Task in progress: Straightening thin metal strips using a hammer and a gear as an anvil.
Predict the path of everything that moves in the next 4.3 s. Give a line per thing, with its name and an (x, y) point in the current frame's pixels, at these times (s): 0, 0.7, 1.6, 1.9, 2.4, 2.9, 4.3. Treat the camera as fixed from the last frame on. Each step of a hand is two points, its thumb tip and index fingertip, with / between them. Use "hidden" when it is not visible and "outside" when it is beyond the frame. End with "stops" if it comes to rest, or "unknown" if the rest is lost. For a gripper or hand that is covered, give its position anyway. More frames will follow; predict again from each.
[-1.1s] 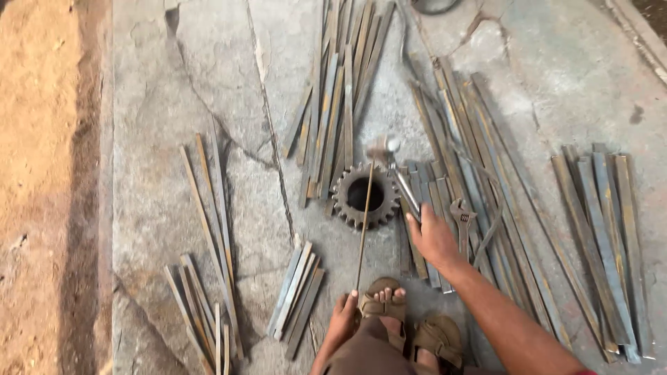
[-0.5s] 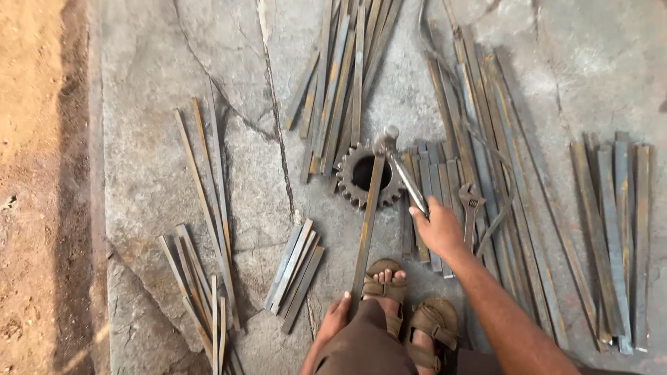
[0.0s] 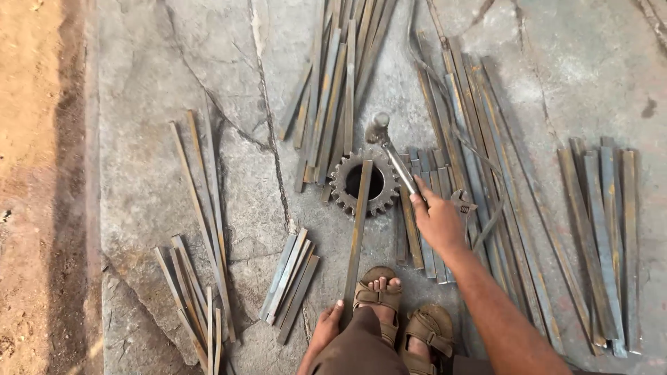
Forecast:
metal hammer with steel handle: (398, 162) (419, 209) (427, 221) (430, 213) (440, 193) (420, 151) (468, 262)
thin rusty metal strip: (357, 235) (392, 171) (399, 157) (395, 163) (386, 153) (386, 154) (382, 172)
left hand: (340, 302)/(351, 308) (390, 180)/(401, 190) (399, 168)/(411, 173) (395, 178)/(410, 176) (381, 208)/(379, 218) (382, 208)/(369, 215) (377, 179)/(398, 188)
right hand: (412, 197)/(418, 178) (430, 242)/(438, 223) (430, 244)/(439, 227) (429, 248)/(437, 254) (431, 242)/(439, 241) (418, 205)/(430, 196) (462, 285)/(465, 294)

